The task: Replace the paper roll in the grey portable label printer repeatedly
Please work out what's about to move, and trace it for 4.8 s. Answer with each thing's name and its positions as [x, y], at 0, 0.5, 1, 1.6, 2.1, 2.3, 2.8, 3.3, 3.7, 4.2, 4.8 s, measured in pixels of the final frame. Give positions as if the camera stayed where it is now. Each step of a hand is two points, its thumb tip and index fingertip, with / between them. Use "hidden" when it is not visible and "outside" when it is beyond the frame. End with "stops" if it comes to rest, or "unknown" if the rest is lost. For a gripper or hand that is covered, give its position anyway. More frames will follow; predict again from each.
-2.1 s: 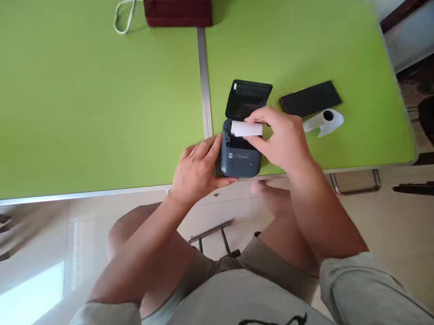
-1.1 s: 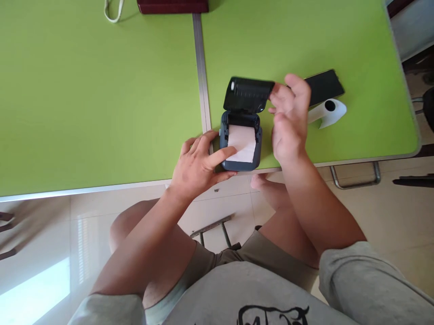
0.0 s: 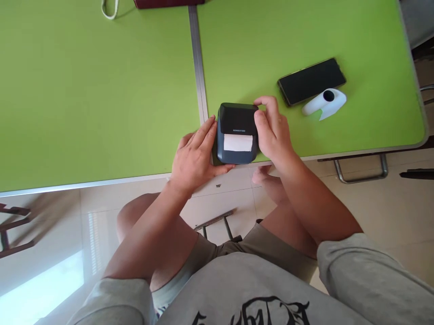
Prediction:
white paper roll with narrow core: [238, 143] [238, 143] [238, 143] [245, 129] [293, 116] [282, 107] stops
white paper roll with wide black core: [326, 102] [326, 102] [326, 102] [326, 102] [326, 102] [326, 102] [322, 101] [311, 90] [243, 113] [237, 132] [239, 145]
left hand: [237, 167]/[219, 121] [232, 165]/[219, 122] [233, 168]/[218, 134] [234, 168]/[218, 135] [231, 166]/[214, 133] [231, 166]/[215, 133] [233, 163]/[216, 131] [233, 166]/[216, 133] [236, 168]/[218, 134] [235, 166]/[231, 136] [232, 165]/[232, 138]
right hand: [254, 110]/[250, 106] [238, 134]/[247, 100] [244, 101]/[246, 103] [249, 135]/[240, 112] [269, 122]/[285, 123] [267, 116]/[275, 105] [304, 107]/[333, 77] [293, 105]/[304, 78] [241, 120]/[239, 114] [247, 125]/[244, 133] [253, 116]/[271, 143]

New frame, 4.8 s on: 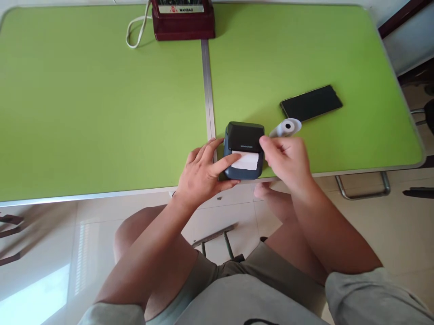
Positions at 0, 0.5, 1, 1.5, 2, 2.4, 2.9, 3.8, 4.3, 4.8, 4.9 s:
white paper roll with narrow core: [287, 128] [287, 128] [287, 128] [287, 128] [287, 128] [287, 128] [287, 128] [287, 128] [286, 127] [287, 127] [292, 120]
white paper roll with wide black core: [245, 161] [244, 158] [244, 158] [244, 158] [244, 158] [244, 145] [263, 120] [325, 118] [325, 121] stops
left hand: [237, 179]/[239, 153] [234, 179]/[235, 146] [245, 182]/[224, 136] stops
right hand: [260, 135]/[277, 160] [252, 144]/[272, 159] [258, 135]/[274, 159] [253, 148]/[274, 159] [258, 116]/[270, 126] [250, 139]/[244, 136] [266, 129]/[267, 107] [276, 130]/[280, 120] [277, 137]/[284, 112] [274, 134]/[292, 110] [278, 131]/[300, 104]

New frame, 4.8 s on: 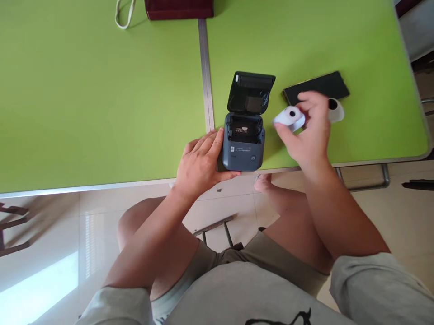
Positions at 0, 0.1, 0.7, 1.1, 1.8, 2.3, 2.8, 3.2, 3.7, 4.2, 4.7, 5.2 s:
white paper roll with narrow core: [290, 118] [295, 110] [247, 127] [241, 138] [247, 153] [246, 151] [246, 151] [246, 151] [246, 151] [246, 151] [246, 136] [250, 134]
left hand: [245, 177]/[223, 130] [245, 177]/[223, 130] [245, 175]/[224, 131] [244, 176]/[238, 139] [242, 177]/[241, 145] [240, 175]/[234, 135] [245, 173]/[223, 129] [244, 173]/[224, 129] [243, 171]/[225, 130] [244, 177]/[221, 131] [242, 175]/[223, 131] [136, 135]/[192, 110]
right hand: [276, 126]/[295, 99] [280, 122]/[305, 92] [250, 130]/[244, 129] [246, 149]/[242, 155] [285, 115]/[285, 95] [249, 136]/[249, 113] [254, 126]/[255, 114] [255, 129]/[250, 114] [248, 148]/[251, 114] [263, 106]/[265, 107] [254, 128]/[246, 123] [253, 136]/[249, 113]

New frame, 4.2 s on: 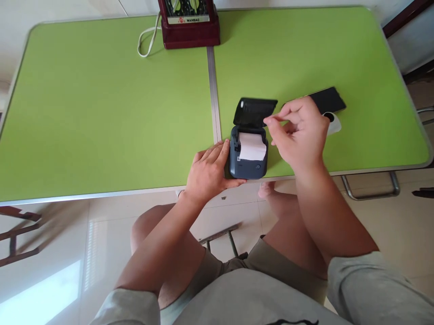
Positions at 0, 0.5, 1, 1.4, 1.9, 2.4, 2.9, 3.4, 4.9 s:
white paper roll with narrow core: [252, 144] [251, 146] [255, 145] [319, 121] [298, 127] [277, 130] stops
white paper roll with wide black core: [331, 122] [331, 122] [331, 122] [331, 122] [331, 122] [331, 122] [326, 123] [309, 128] [257, 133]
left hand: [249, 184]/[227, 141] [247, 181]/[229, 141] [160, 148]/[204, 125] [162, 137]/[200, 127] [167, 134]/[209, 125] [190, 133]/[194, 150] [188, 139]/[189, 148] [186, 144]/[178, 166] [244, 184]/[240, 120]
right hand: [265, 120]/[267, 121] [257, 139]/[250, 134] [257, 146]/[253, 126] [325, 112]/[320, 123] [284, 126]/[293, 126] [268, 140]/[276, 119] [309, 127]/[326, 107] [304, 128]/[301, 110] [255, 140]/[263, 129]

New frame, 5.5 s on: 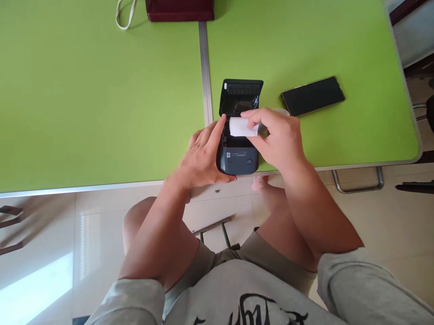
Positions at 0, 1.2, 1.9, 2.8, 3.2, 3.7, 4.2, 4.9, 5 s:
white paper roll with wide black core: [243, 126] [239, 127] [239, 144] [241, 156] [241, 156] [241, 156] [241, 156] [241, 142] [242, 142]
left hand: [237, 179]/[227, 114] [218, 133]/[219, 119] [238, 158]/[222, 110] [231, 135]/[225, 119] [232, 144]/[220, 122] [238, 178]/[217, 135] stops
right hand: [248, 131]/[243, 129] [239, 133]/[244, 134] [249, 134]/[256, 135] [241, 138]/[261, 157] [239, 138]/[257, 156] [247, 133]/[263, 157] [242, 146]/[261, 155] [243, 137]/[238, 132] [244, 139]/[238, 132]

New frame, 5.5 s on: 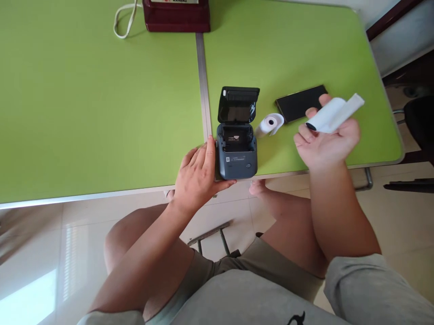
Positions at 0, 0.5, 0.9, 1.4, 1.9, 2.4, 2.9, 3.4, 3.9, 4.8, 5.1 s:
white paper roll with narrow core: [269, 125] [269, 125] [269, 125] [273, 127] [243, 134] [238, 145] [239, 150] [241, 159] stops
white paper roll with wide black core: [329, 116] [311, 124] [318, 120] stops
left hand: [237, 179]/[214, 134] [241, 181]/[218, 136] [240, 180]/[217, 137] [235, 179]/[218, 139] [238, 179]/[217, 140] [236, 178]/[224, 141] [235, 179]/[234, 156] [234, 178]/[232, 149] [239, 179]/[218, 139] [242, 184]/[217, 141] [243, 182]/[215, 140]
right hand: [328, 114]/[312, 103] [294, 127]/[304, 120] [280, 125]/[288, 100] [256, 134]/[272, 111] [243, 140]/[238, 125] [246, 145]/[243, 150] [256, 127]/[263, 95] [244, 142]/[243, 124] [253, 132]/[244, 120] [242, 150]/[243, 116] [246, 130]/[246, 110]

